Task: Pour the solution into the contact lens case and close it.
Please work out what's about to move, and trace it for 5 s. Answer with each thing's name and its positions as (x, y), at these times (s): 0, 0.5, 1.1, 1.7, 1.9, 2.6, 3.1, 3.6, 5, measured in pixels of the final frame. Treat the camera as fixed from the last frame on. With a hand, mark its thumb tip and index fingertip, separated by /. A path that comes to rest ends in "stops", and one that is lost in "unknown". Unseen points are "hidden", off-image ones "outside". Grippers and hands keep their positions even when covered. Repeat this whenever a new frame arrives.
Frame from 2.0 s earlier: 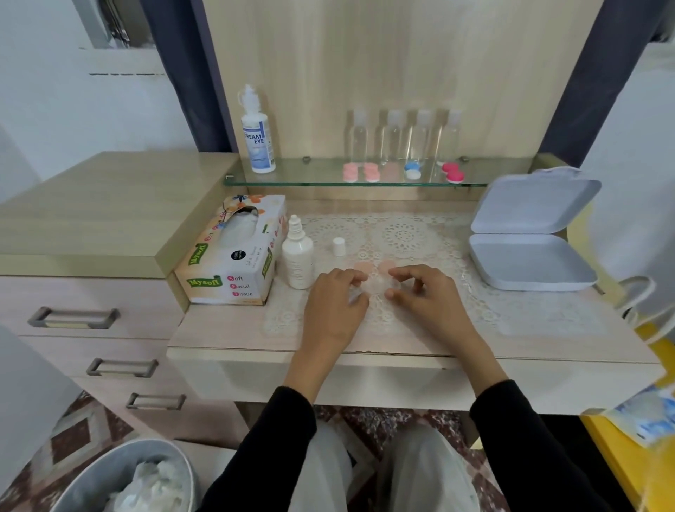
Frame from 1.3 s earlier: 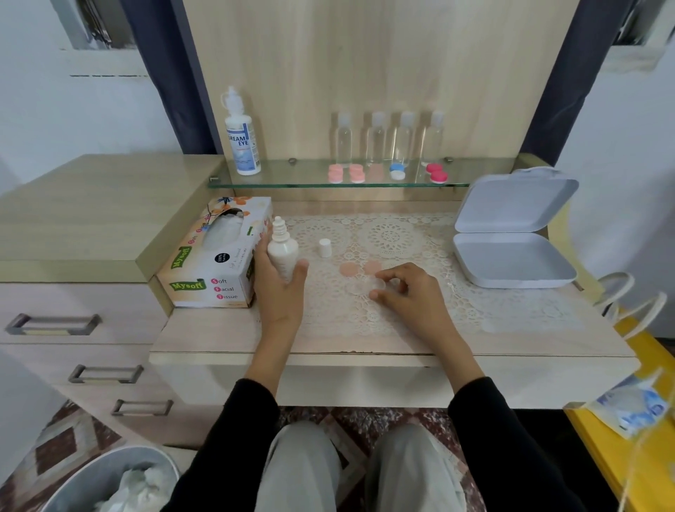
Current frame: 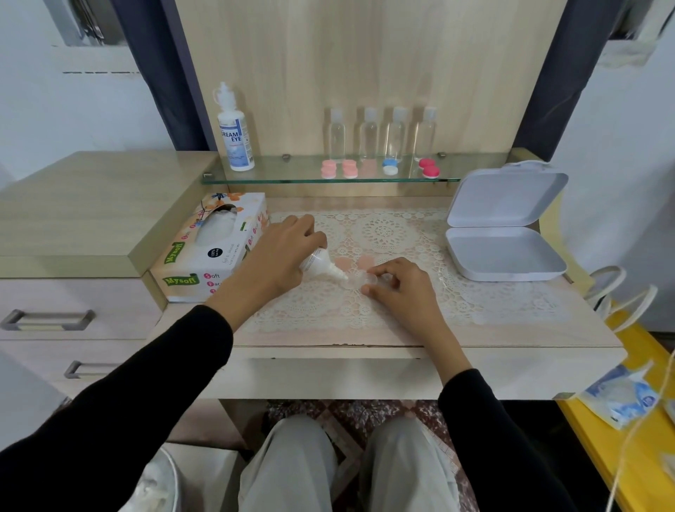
small white solution bottle: (315, 262) (319, 261) (319, 259) (312, 260) (325, 257) (333, 256) (336, 257) (337, 259) (294, 242)
left hand: (279, 275)/(311, 251) (299, 249)/(329, 237) (298, 254)/(325, 241) (298, 276)/(308, 245) (307, 270)/(323, 238) (304, 262)/(332, 243) (311, 263)/(335, 243) (309, 267)/(335, 245) (312, 255)/(289, 234)

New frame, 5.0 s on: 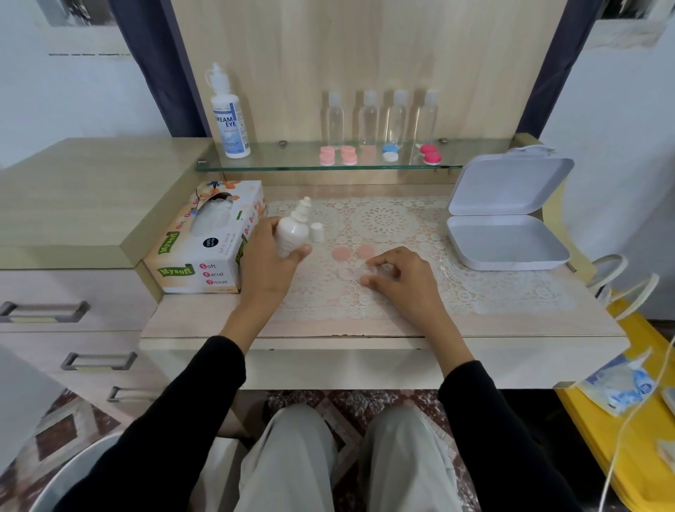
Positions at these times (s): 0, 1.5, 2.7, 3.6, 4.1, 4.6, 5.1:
small white solution bottle: (292, 231) (275, 239) stops
pale peach lens case cap: (341, 253) (342, 252) (346, 268) stops
left hand: (311, 245)/(287, 223) (333, 259)/(348, 246) (351, 274)/(351, 256) (360, 277)/(349, 259) (366, 279)/(352, 253) (359, 278)/(351, 254) (345, 280)/(355, 263)

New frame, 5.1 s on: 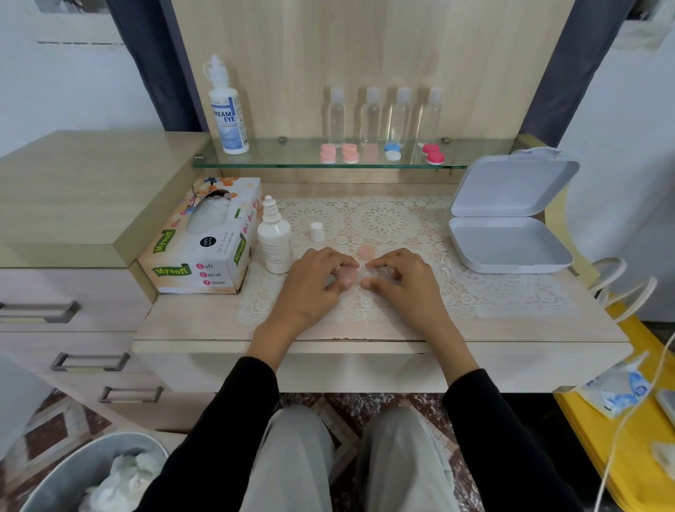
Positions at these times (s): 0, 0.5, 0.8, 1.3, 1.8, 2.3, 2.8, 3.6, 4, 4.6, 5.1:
pale peach lens case cap: (366, 252) (366, 252) (366, 252) (366, 252) (366, 252) (366, 252) (366, 252) (372, 264) (368, 271) stops
right hand: (360, 279)/(366, 263) (358, 279)/(366, 263) (359, 279)/(365, 263) (357, 280)/(366, 263) (358, 280)/(365, 264) (359, 280)/(366, 264) (360, 279)/(366, 262) (371, 266)/(364, 256) (368, 274)/(359, 262) (347, 287)/(359, 261) (351, 286)/(364, 269)

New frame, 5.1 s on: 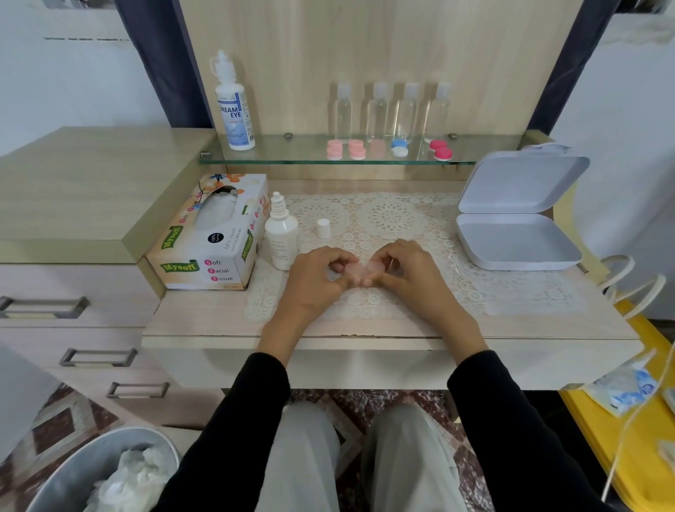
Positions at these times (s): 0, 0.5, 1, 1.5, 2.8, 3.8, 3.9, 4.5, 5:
right hand: (359, 282)/(371, 266) (362, 275)/(376, 266) (364, 272)/(378, 269) (364, 271)/(377, 268) (370, 274)/(366, 261) stops

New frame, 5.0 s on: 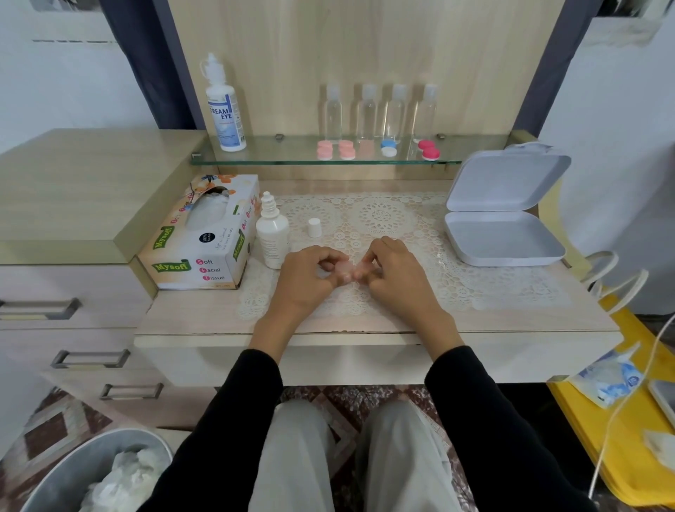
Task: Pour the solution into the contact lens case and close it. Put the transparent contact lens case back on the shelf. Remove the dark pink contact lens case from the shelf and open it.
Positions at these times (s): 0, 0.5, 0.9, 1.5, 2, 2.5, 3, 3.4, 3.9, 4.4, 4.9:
transparent contact lens case: (353, 272) (351, 268) (355, 260) (369, 241) (420, 144) (410, 143) (408, 149) stops
pale peach lens case cap: (344, 269) (341, 265) (349, 255) (365, 237) (418, 140) (409, 140) stops
pale peach lens case cap: (363, 270) (360, 266) (362, 263) (372, 245) (421, 146) (411, 147) stops
dark pink contact lens case: (428, 151) (428, 151) (428, 151) (428, 151) (428, 151) (428, 151) (428, 151) (424, 149) (411, 164) (360, 260) (360, 263)
dark pink lens case cap: (426, 145) (426, 145) (426, 145) (426, 145) hidden hidden hidden (421, 144) (404, 155) (348, 257) (349, 260)
left hand: (352, 275)/(347, 256) (346, 272)/(344, 252) (348, 268)/(328, 237) (345, 267)/(329, 240) (345, 267)/(330, 237) (342, 268)/(329, 235) (342, 268)/(331, 233) (343, 266)/(331, 233) (345, 264)/(330, 235) (346, 266)/(340, 229) (347, 265)/(348, 237)
right hand: (360, 271)/(368, 265) (356, 273)/(359, 260) (354, 269)/(366, 263) (368, 251)/(378, 247) (419, 139)/(429, 151) (409, 146)/(422, 152) (422, 142)/(428, 136) (434, 155)/(426, 154) (416, 167)/(407, 158) (374, 266)/(359, 256) (360, 268)/(359, 252)

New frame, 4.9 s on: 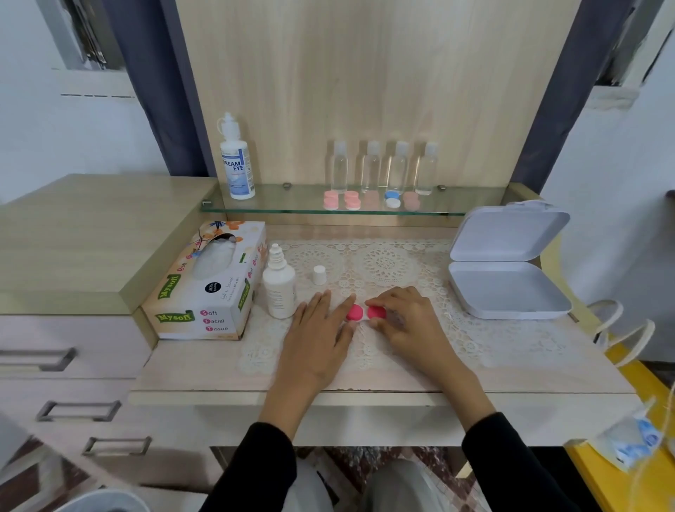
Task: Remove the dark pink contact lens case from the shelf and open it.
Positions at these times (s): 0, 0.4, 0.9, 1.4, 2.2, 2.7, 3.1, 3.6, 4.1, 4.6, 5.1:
dark pink lens case cap: (354, 311) (354, 312) (352, 312) (352, 312) (353, 311) (354, 311) (353, 311) (352, 306) (343, 288) stops
left hand: (352, 316)/(353, 286) (360, 315)/(363, 295) (364, 316)/(357, 301) (364, 319)/(357, 297) (356, 316)/(357, 289) (353, 319)/(356, 291) (352, 318)/(357, 297) (359, 312)/(351, 303) (338, 289)/(343, 275) (336, 298)/(344, 282) (358, 316)/(352, 300)

